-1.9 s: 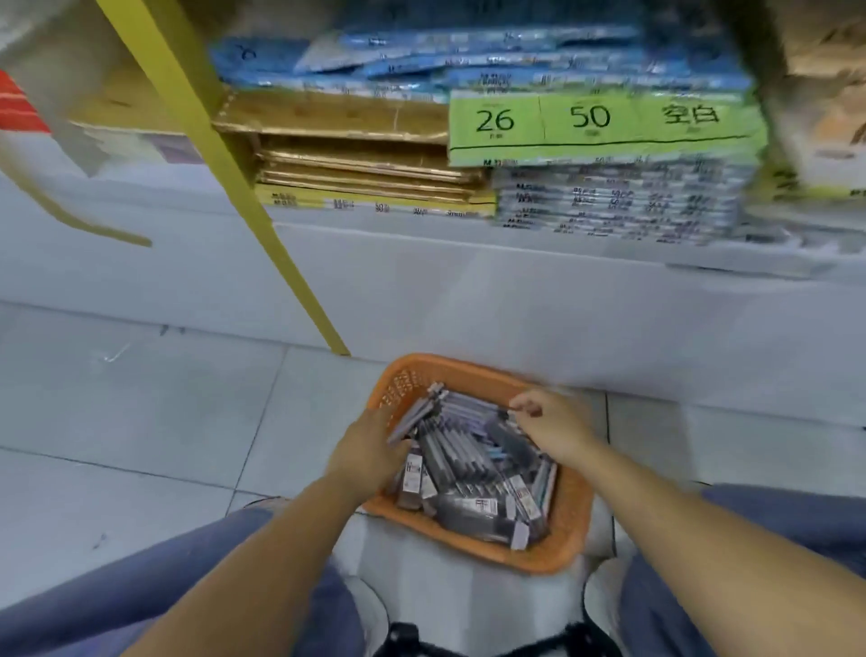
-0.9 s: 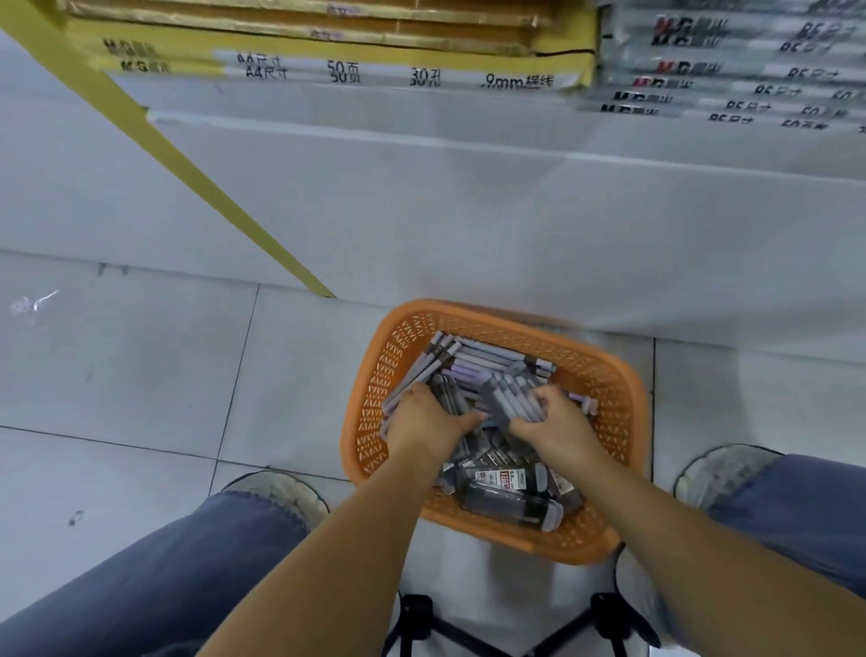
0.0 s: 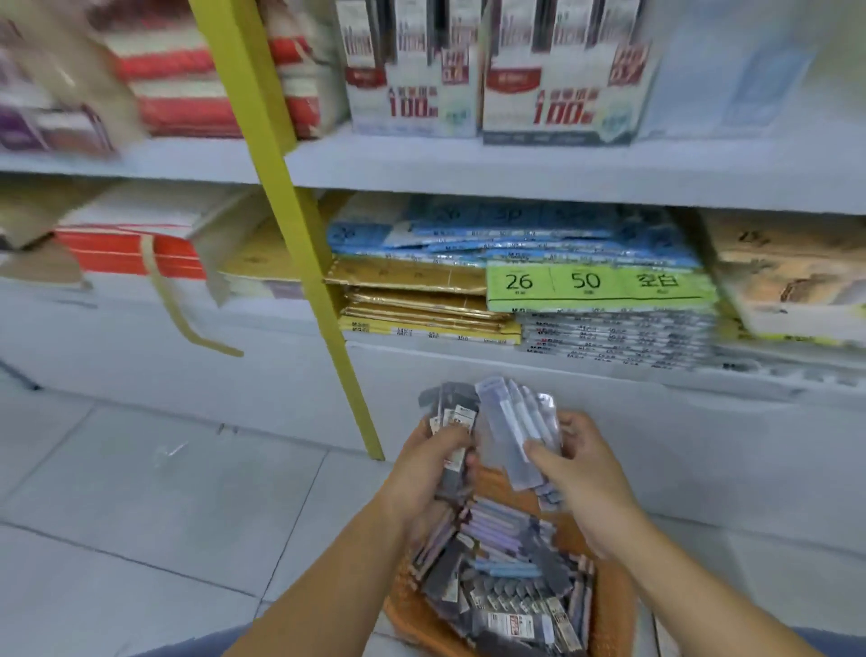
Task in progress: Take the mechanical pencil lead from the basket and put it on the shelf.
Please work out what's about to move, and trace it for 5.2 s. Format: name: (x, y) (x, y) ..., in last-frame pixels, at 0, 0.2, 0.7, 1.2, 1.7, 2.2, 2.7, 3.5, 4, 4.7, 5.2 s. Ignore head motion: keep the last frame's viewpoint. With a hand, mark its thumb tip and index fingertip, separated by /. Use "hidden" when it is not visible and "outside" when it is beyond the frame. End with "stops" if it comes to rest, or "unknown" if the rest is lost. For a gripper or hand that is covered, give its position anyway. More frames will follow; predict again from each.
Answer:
bunch of grey pencil lead cases: (490, 433) (489, 393) (453, 277) (435, 239) (430, 245) (428, 239) (409, 169) (441, 162) (463, 207) (451, 202) (443, 112)
grey-capped pencil lead case: hidden hidden hidden (534, 235) (547, 236) (522, 237) outside hidden hidden hidden hidden
grey-capped pencil lead case: hidden hidden hidden hidden hidden hidden hidden hidden (531, 188) (540, 177) outside
left hand: (477, 438)/(471, 433) (519, 394)/(516, 396) (492, 254)/(483, 237) (478, 225)/(476, 209) (472, 226)/(468, 217) (465, 212)/(458, 209) (447, 146)/(455, 128) (489, 145)/(487, 138) (533, 188)/(511, 197) (520, 206)/(495, 182) (509, 117)/(486, 110)
right hand: (523, 438)/(536, 418) (506, 395)/(520, 370) (502, 255)/(493, 250) (526, 210)/(509, 184) (528, 194)/(497, 187) (532, 202)/(505, 177) outside (483, 44)/(473, 11) (554, 104)/(548, 77) (557, 115)/(533, 69) outside

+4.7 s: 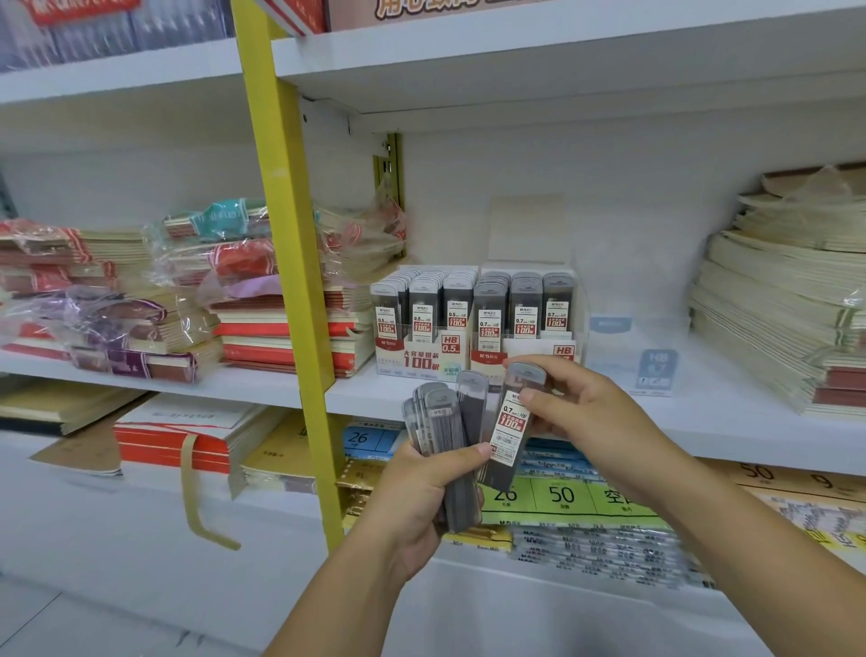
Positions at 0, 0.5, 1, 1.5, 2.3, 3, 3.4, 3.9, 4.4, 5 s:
bunch of grey pencil lead cases: (447, 444) (442, 381) (447, 374) (467, 410) (470, 411) (458, 405) (464, 411) (462, 414) (442, 405) (450, 386)
grey-capped pencil lead case: (510, 427) (573, 262) (525, 310) stops
grey-capped pencil lead case: hidden hidden hidden (515, 381) (577, 290) (553, 308) (546, 299) (546, 299) (546, 299) hidden
grey-capped pencil lead case: hidden hidden hidden hidden hidden hidden (496, 413) (517, 394) (532, 367) (562, 285)
left hand: (496, 452)/(479, 423) (487, 386)/(471, 375) (482, 379)/(483, 368) (513, 416)/(508, 396) (519, 413)/(505, 414) (482, 394)/(498, 385) (500, 400)/(515, 393) (519, 433)/(502, 409) (482, 396)/(484, 397) (476, 410)/(470, 401)
right hand: (518, 390)/(499, 365) (588, 241)/(592, 215) (526, 293)/(520, 274) (516, 354)/(499, 337) (605, 266)/(608, 230) (560, 278)/(561, 274) (509, 372)/(496, 355) (516, 368)/(502, 342) (555, 333)/(550, 307) (568, 250)/(569, 230)

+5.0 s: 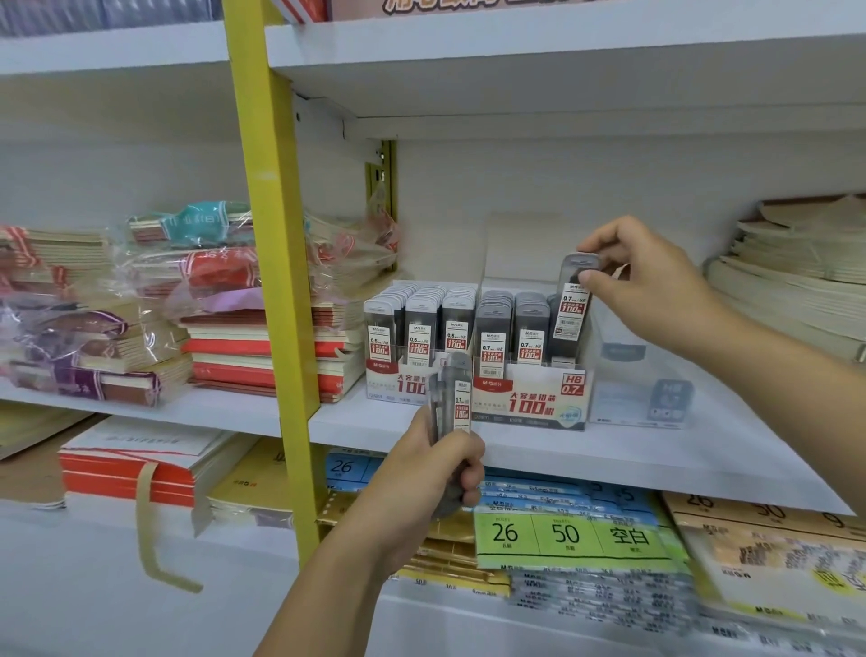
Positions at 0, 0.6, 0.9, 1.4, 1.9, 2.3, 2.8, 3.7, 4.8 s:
bunch of grey pencil lead cases: (452, 417) (461, 424) (464, 437) (448, 428) (452, 424) (456, 437) hidden hidden hidden
grey-capped pencil lead case: hidden (485, 408) (508, 415) (594, 306) (566, 336) (576, 325) hidden hidden hidden
grey-capped pencil lead case: hidden hidden hidden (465, 421) (470, 420) (496, 423) (598, 302) (576, 332) hidden
grey-capped pencil lead case: hidden hidden hidden hidden hidden hidden (466, 437) (460, 425) (520, 333)
left hand: (482, 445)/(474, 434) (493, 421)/(504, 412) (506, 427)/(511, 410) (478, 425)/(486, 416) (479, 422)/(488, 420) (511, 427)/(513, 414) (487, 416)/(487, 412) (474, 414)/(483, 429) (498, 425)/(481, 367)
right hand: (578, 271)/(581, 251) (555, 337)/(535, 310) (512, 389)/(515, 353) (602, 294)/(617, 265) (585, 311)/(577, 297) (502, 386)/(487, 350) (616, 282)/(617, 255) (583, 312)/(579, 285) (540, 307)/(535, 282)

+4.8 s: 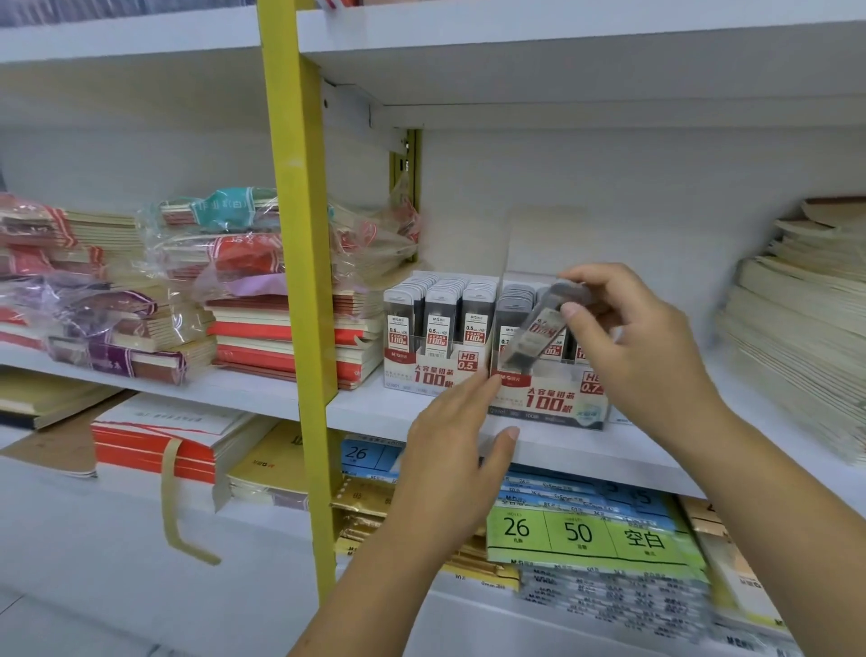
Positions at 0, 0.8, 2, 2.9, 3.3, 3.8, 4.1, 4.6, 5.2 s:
bunch of mixed pencil lead cases: hidden hidden outside outside outside outside outside (467, 530) (427, 449)
grey-capped pencil lead case: hidden hidden hidden hidden hidden hidden hidden (541, 498) (538, 431)
left hand: (515, 420)/(499, 361) (481, 529)/(492, 494) outside outside outside outside outside (478, 504)/(474, 478) (453, 430)/(440, 408)
right hand: (563, 303)/(559, 277) (539, 450)/(518, 432) outside outside outside outside outside (507, 543)/(505, 528) (515, 432)/(504, 421)

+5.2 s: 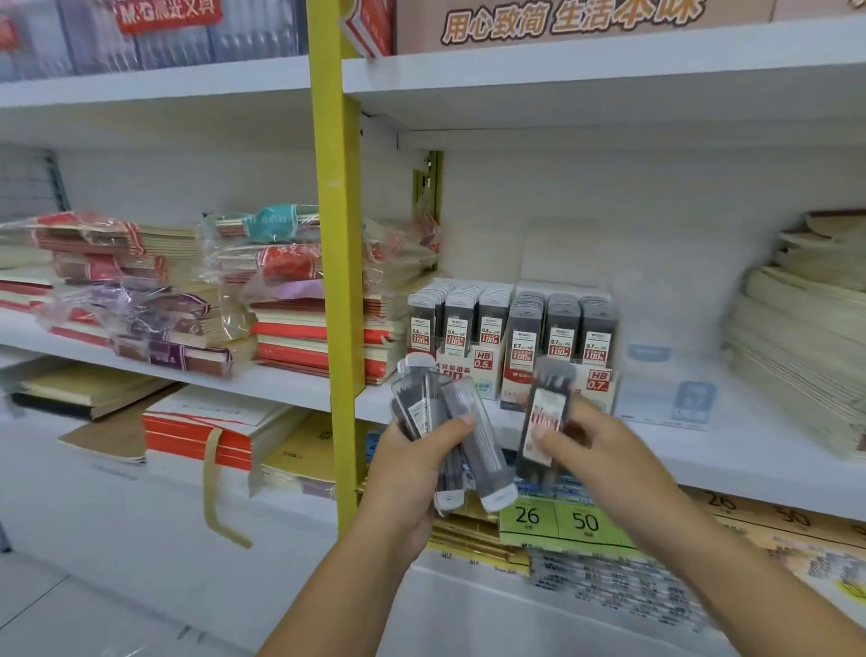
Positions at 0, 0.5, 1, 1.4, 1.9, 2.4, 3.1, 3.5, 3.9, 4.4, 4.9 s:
bunch of mixed pencil lead cases: (447, 433) (441, 401) (437, 407) (443, 417) (448, 416) (386, 400) (387, 399) (387, 434) (371, 427) (374, 412) (350, 397)
grey-capped pencil lead case: (545, 420) (533, 334) (522, 340) stops
white-capped pencil lead case: (482, 444) (475, 409) (488, 415) (526, 411) (543, 388) (469, 303) hidden hidden hidden hidden hidden
white-capped pencil lead case: hidden hidden hidden hidden hidden hidden hidden (438, 408) (448, 406) (456, 438) (414, 284)
left hand: (469, 420)/(458, 401) (459, 386)/(447, 372) (481, 400)/(470, 384) (485, 404)/(467, 396) (484, 409)/(466, 398) (421, 390)/(413, 392) (438, 399)/(436, 385) (433, 406)/(448, 414) (434, 443)/(416, 413) (421, 409)/(410, 397) (388, 383)/(386, 389)
right hand: (525, 420)/(515, 410) (522, 330)/(523, 284) (471, 461)/(474, 397) (537, 425)/(516, 389) (575, 380)/(568, 344) (477, 275)/(482, 261) (420, 370)/(418, 349) (457, 377)/(460, 353) (474, 395)/(466, 373) (459, 457)/(413, 368) (422, 276)/(427, 241)

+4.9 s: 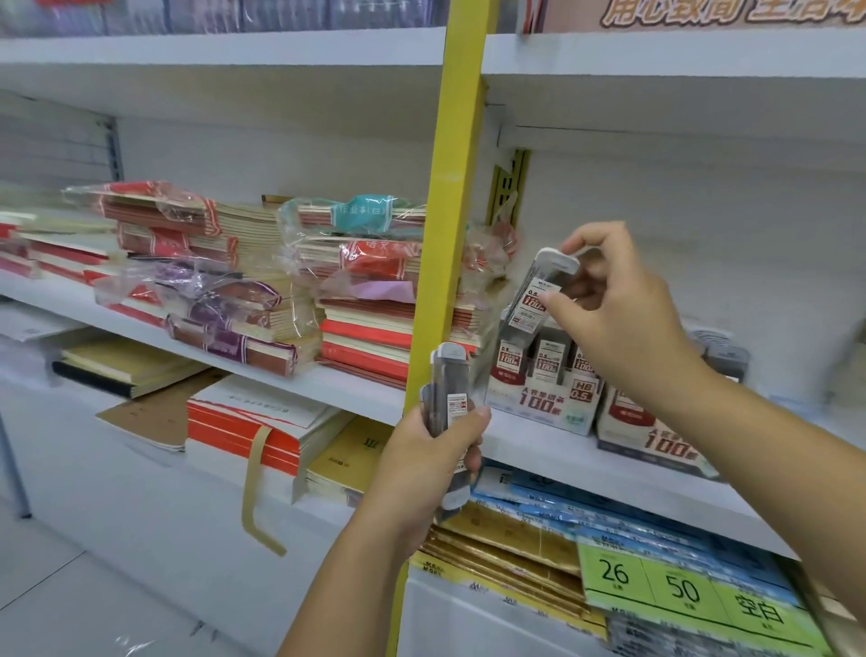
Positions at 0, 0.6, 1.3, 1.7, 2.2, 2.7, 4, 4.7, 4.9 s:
bunch of mixed pencil lead cases: (449, 423) (451, 421) (487, 455) (496, 436) (473, 422) (490, 430) (504, 447) (513, 447) (541, 466)
white-capped pencil lead case: (534, 301) (514, 346) stops
white-capped pencil lead case: hidden (467, 423) (561, 463) (566, 449) (574, 315) (554, 347) stops
white-capped pencil lead case: hidden hidden hidden hidden hidden (515, 417) (653, 318) (604, 347) (604, 347)
left hand: (482, 408)/(477, 413) (482, 407)/(481, 390) (537, 462)/(527, 450) (542, 424)/(535, 449) (491, 408)/(502, 403) (521, 415)/(520, 403) (528, 433)/(534, 436) (540, 416)/(536, 411) (580, 434)/(572, 433)
right hand: (540, 292)/(562, 254) (534, 323)/(530, 299) (598, 457)/(606, 423) (557, 458)/(550, 388) (571, 303)/(583, 263) (572, 349)/(556, 318) (665, 302)/(695, 275) (620, 303)/(604, 293) (584, 391)/(569, 355)

